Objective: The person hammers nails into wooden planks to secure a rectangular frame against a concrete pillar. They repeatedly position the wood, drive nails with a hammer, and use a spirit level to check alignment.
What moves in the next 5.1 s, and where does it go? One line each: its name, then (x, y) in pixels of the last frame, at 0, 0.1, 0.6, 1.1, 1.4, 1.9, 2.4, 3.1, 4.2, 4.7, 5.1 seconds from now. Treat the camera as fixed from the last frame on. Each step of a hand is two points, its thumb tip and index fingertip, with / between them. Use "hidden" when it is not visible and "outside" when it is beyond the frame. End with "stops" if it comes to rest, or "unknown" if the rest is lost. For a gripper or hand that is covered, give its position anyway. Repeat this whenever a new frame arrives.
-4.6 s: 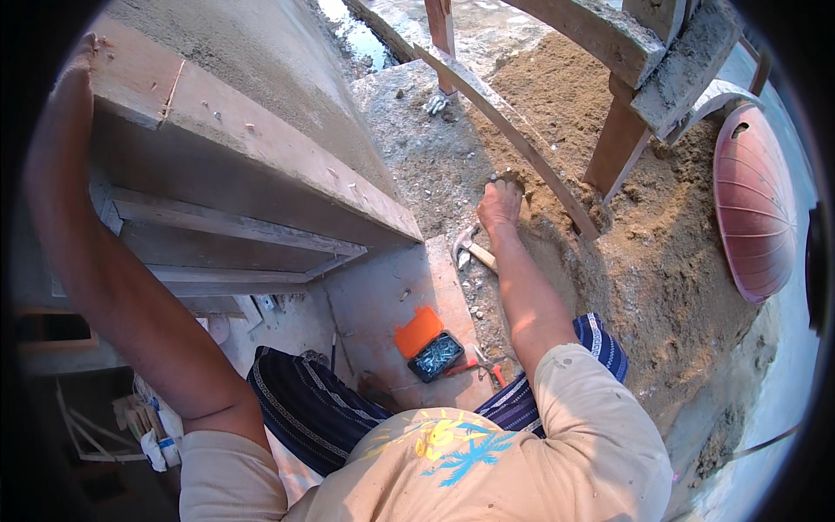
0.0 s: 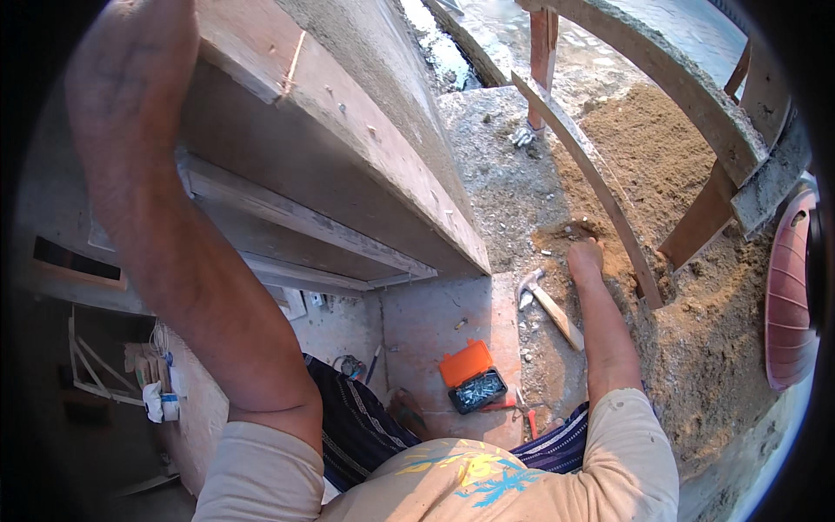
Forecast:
steel nail: hidden hidden hidden hidden (479, 164) (302, 36) (305, 35) (302, 38) hidden hidden hidden
right hand: (577, 256)/(579, 258) (573, 252)/(575, 254) (568, 245)/(568, 244) (535, 225)/(537, 213) (486, 151)/(484, 145) (312, 15)/(312, 26) (322, 11)/(316, 30) (301, 22)/(308, 27) (539, 181)/(539, 174) (575, 274)/(575, 274) (573, 298)/(574, 296)

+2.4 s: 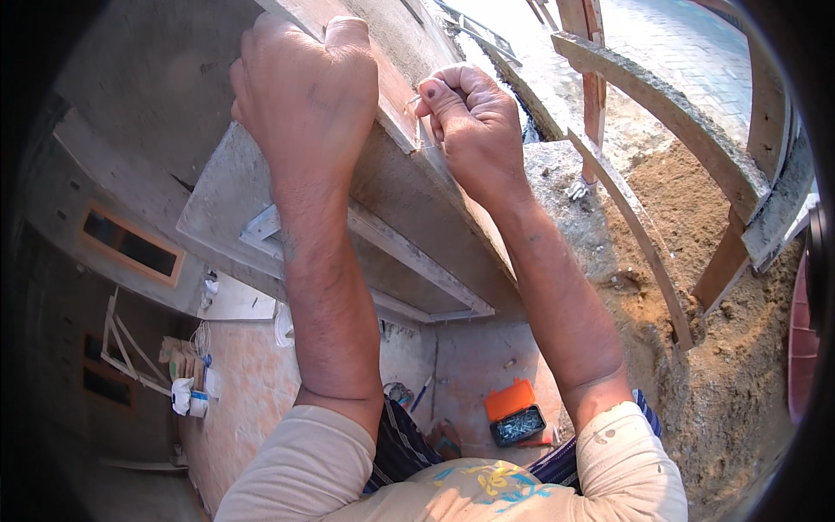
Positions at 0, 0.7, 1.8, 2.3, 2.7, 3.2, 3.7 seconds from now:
steel nail: (414, 100) (408, 104) hidden hidden hidden hidden (445, 108)
left hand: (347, 23)/(299, 41) (322, 27)/(297, 28) unknown
right hand: (427, 84)/(421, 97) (413, 91)/(414, 93) (588, 232)/(589, 225) (618, 321)/(618, 321) (615, 344)/(616, 343) (597, 315)/(594, 318) (462, 109)/(453, 116)

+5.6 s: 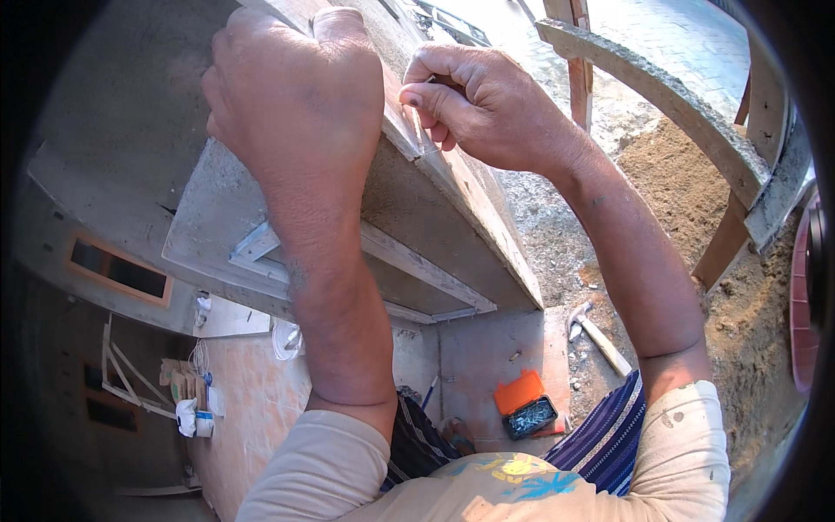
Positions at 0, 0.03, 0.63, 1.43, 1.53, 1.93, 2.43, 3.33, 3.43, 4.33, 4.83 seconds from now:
claw hammer with wooden handle: (598, 337) (598, 337) (598, 337) (599, 334) (594, 322) (592, 230) (686, 165) (693, 131) (614, 155) (654, 171) (677, 180)
steel nail: (406, 86) (408, 84) (421, 82) (422, 89) stops
right hand: (407, 85)/(416, 101) (407, 85)/(417, 102) (413, 90)/(414, 102) (593, 332)/(598, 325) (587, 328)/(594, 322) (569, 216)/(568, 204) (583, 116)/(577, 89) (594, 104)/(583, 81) (547, 133)/(542, 101) (549, 136)/(543, 104) (529, 144)/(529, 108)

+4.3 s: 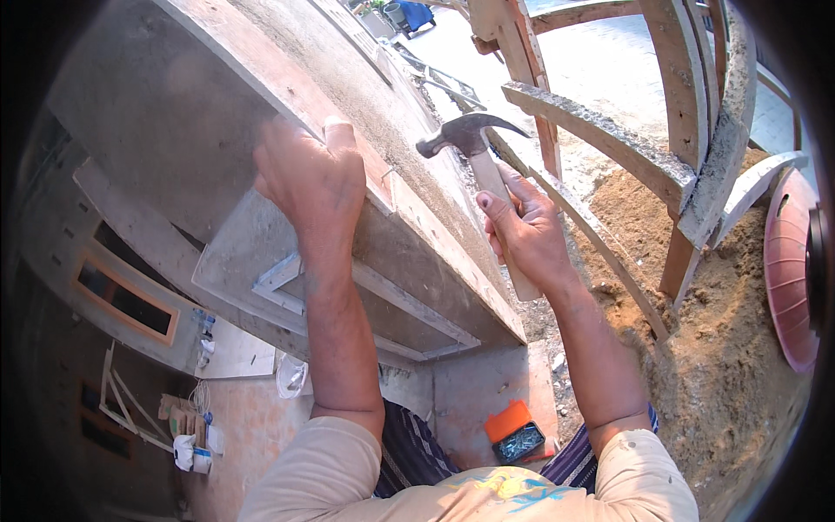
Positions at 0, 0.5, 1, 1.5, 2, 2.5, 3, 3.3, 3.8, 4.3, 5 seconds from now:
claw hammer with wooden handle: (498, 202) (504, 199) (483, 210) (470, 219) (464, 220) (578, 340) (593, 367) (585, 379) (585, 375) (576, 383) (574, 379)
silver spirit level: hidden hidden hidden hidden hidden (363, 352) (363, 352) (363, 352) (354, 318) (330, 358) (317, 404)
left hand: (339, 127)/(308, 128) (342, 122)/(309, 126) (340, 126)/(301, 126) (344, 125)/(303, 122) (349, 118)/(308, 116) (315, 273)/(282, 257) (331, 402)/(324, 402) (386, 368)/(371, 366) (395, 367)/(384, 365) (332, 403)/(336, 403) (254, 445)/(261, 442)
right hand: (486, 190)/(489, 165) (470, 198)/(476, 171) (465, 204)/(469, 180) (459, 209)/(466, 179) (452, 208)/(466, 179) (568, 327)/(578, 324) (588, 366)/(596, 360) (585, 376)/(593, 368) (590, 376)/(598, 372) (559, 367)/(562, 367) (495, 386)/(499, 389)

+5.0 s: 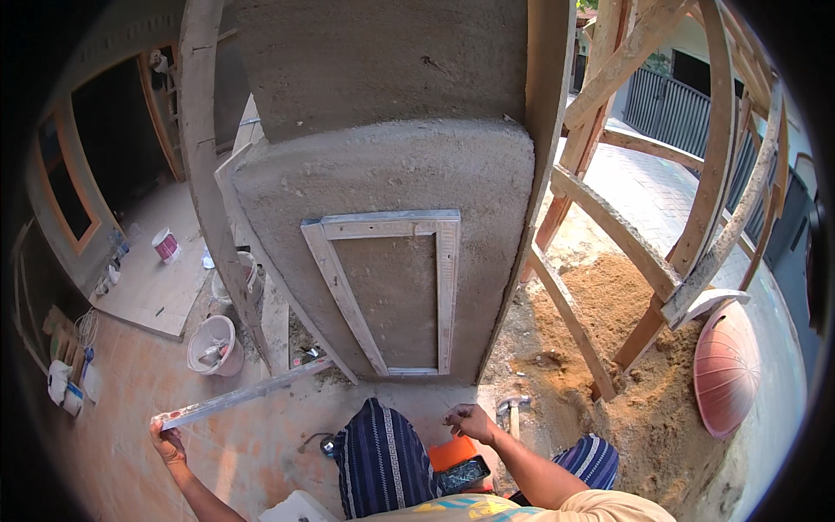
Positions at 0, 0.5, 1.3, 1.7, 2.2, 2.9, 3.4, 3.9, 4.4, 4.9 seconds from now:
silver spirit level: (248, 393) (243, 396) (325, 413) (337, 407) (343, 407) stops
left hand: (156, 419)/(163, 416) (141, 417)/(149, 414) (214, 434)/(229, 435) (239, 413)/(256, 421) (251, 417)/(267, 428) (339, 409)/(339, 407) (331, 373)/(330, 367) (364, 367)/(363, 358) (433, 394)/(436, 376) (427, 390)/(428, 385)
right hand: (447, 417)/(447, 421) (440, 420)/(439, 422) (467, 434)/(472, 439) (499, 438)/(507, 444) (496, 436)/(505, 439) (468, 481)/(471, 478) (470, 472)/(465, 466) (471, 448)/(467, 448) (438, 393)/(439, 380) (436, 403)/(436, 392)

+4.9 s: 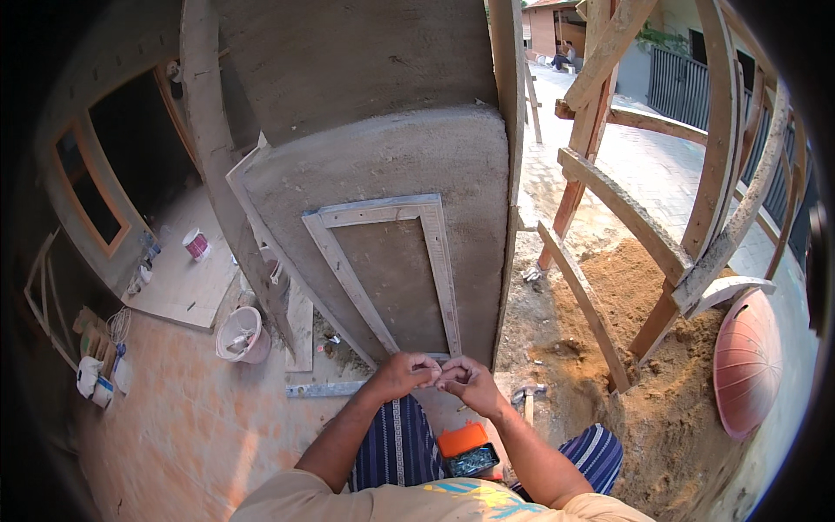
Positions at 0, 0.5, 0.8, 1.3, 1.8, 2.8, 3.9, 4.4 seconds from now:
claw hammer with wooden handle: (528, 406) (518, 405) (522, 404) (542, 374) (585, 260) (583, 239) (583, 232) (614, 207)
steel nail: (438, 375) (515, 261) hidden hidden hidden hidden (524, 130) (524, 130)
left hand: (434, 373)/(436, 369) (516, 266)/(522, 255) (557, 131)/(545, 127) (531, 116)/(530, 119) (507, 120)/(505, 117) (510, 115)/(511, 103) (507, 55)/(477, 62) (498, 53)/(475, 61)
right hand: (444, 386)/(445, 376) (507, 411)/(520, 407) (516, 404)/(528, 403) (521, 368)/(522, 369) (571, 245)/(569, 222) (571, 219)/(571, 195) (560, 225)/(554, 204) (593, 205)/(589, 183)

